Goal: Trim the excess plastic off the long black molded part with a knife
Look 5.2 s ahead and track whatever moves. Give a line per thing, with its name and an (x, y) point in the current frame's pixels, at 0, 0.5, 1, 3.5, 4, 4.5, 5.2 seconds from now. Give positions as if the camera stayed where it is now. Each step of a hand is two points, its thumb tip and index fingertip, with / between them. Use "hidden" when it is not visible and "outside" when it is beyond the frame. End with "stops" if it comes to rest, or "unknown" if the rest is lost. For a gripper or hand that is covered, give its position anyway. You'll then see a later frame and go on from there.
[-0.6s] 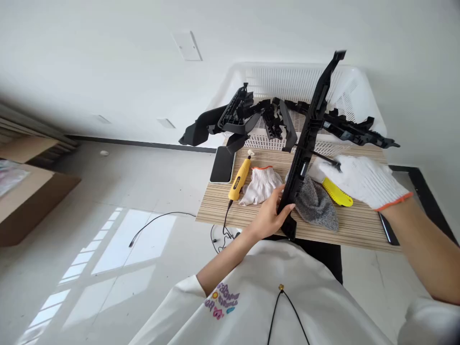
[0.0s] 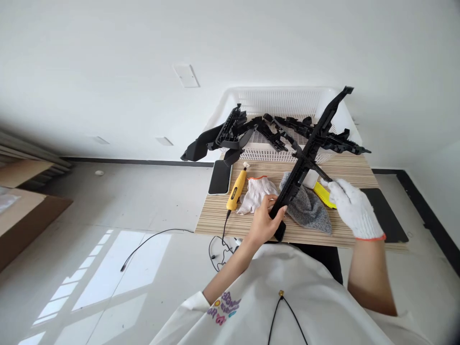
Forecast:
long black molded plastic part: (310, 153) (271, 159) (284, 162) (292, 156) (290, 153) (285, 157) (287, 174)
black caliper: (310, 163) (282, 162) (294, 164) (295, 172) (294, 174) (294, 174) (300, 177)
left hand: (286, 207)/(278, 201) (270, 204)/(265, 199) (275, 208)/(272, 201) (278, 200)/(279, 199) (277, 197)/(278, 197) (287, 222)/(281, 201) (289, 279)/(283, 201)
right hand: (334, 193)/(323, 185) (300, 176)/(296, 172) (315, 185)/(306, 174) (317, 182)/(319, 184) (318, 186)/(315, 185) (311, 183)/(314, 180) (313, 188)/(324, 188)

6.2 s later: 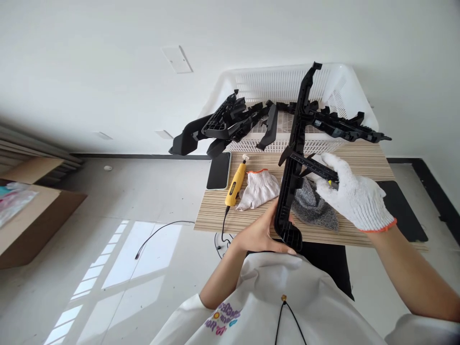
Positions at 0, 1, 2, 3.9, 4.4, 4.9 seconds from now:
long black molded plastic part: (295, 153) (293, 152) (289, 141) (294, 145) (293, 144) (287, 141)
black caliper: (310, 165) (302, 175) (303, 177) hidden (302, 182) (299, 180)
left hand: (294, 262)/(294, 202) (293, 259)/(294, 217) (294, 242)/(295, 204) (289, 240)/(291, 208) (288, 241)/(290, 207) (289, 235)/(290, 202)
right hand: (323, 180)/(330, 155) (325, 183)/(312, 160) (319, 184)/(321, 164) unknown

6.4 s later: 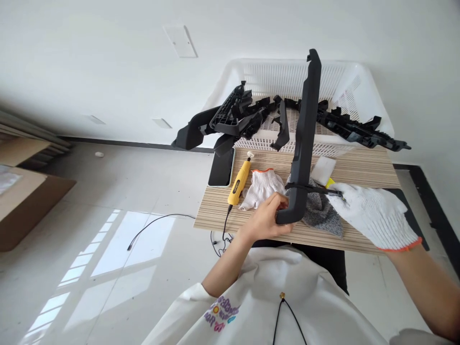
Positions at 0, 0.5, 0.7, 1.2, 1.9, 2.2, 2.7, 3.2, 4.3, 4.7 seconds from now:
long black molded plastic part: (305, 139) (306, 143) (306, 143) (307, 141) (329, 145) (322, 141) (309, 127) (318, 121) (323, 124) (333, 130)
black caliper: (315, 189) (317, 188) (318, 187) (318, 188) (319, 185) (314, 183) (309, 181) hidden (303, 185) (308, 173)
left hand: (289, 223)/(285, 211) (299, 227)/(287, 202) (300, 229)/(288, 205) (302, 223)/(285, 210) (287, 221)/(291, 209) (287, 214)/(299, 208) (294, 208)/(305, 202) (292, 204)/(301, 198) (288, 199)/(287, 195) (290, 206)/(286, 197)
right hand: (337, 196)/(335, 192) (339, 195)/(347, 191) (338, 194)/(344, 188) (341, 196)/(342, 187) (337, 194)/(340, 187) (326, 192)/(336, 189) (323, 189)/(329, 190) unknown

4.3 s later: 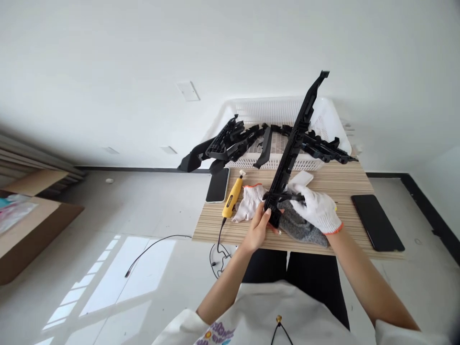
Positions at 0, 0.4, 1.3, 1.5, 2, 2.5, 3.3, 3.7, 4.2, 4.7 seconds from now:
long black molded plastic part: (294, 146) (298, 151) (272, 161) (271, 166) (269, 191) (269, 198) (273, 204) (268, 206) (272, 198) (271, 201)
black caliper: (286, 196) (291, 186) (290, 194) (293, 203) (296, 201) (287, 205) (288, 204) (283, 211) (279, 217) (281, 215)
left hand: (272, 208)/(274, 207) (273, 214)/(272, 208) (280, 215)/(278, 209) (281, 217)/(278, 212) (272, 239)/(274, 234) (274, 248)/(272, 237) (271, 249)/(267, 234) (259, 244)/(267, 244) (265, 238)/(270, 243) (262, 237)/(268, 241)
right hand: (293, 199)/(297, 186) (296, 195)/(302, 178) (298, 199)/(301, 181) (302, 212)/(305, 195) (301, 215)/(310, 210) (295, 217)/(306, 214) (296, 217)/(302, 208) (293, 222)/(298, 209) (290, 232)/(294, 225) (296, 232)/(301, 224)

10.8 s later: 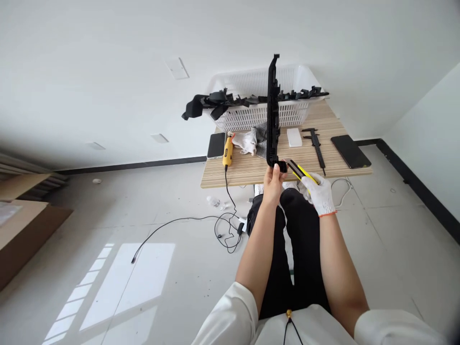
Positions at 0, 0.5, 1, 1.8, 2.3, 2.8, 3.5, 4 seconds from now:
long black molded plastic part: (272, 115) (274, 116) (273, 123) (276, 118) (276, 119) (273, 116) (269, 121) (263, 128)
yellow utility knife: (303, 173) (322, 170) (328, 180) (336, 181) (321, 179) (297, 171) (290, 181) hidden
left hand: (277, 163)/(280, 161) (279, 167)/(282, 163) (280, 163)/(280, 162) (298, 165)/(288, 162) (284, 167)/(279, 163) (271, 154)/(273, 156) (265, 161)/(266, 159) (265, 170)/(268, 162)
right hand: (301, 177)/(301, 176) (321, 178)/(316, 178) (332, 188)/(326, 189) (331, 193)/(333, 184) (321, 189)/(321, 188) (300, 179)/(301, 176) (291, 183)/(297, 182) unknown

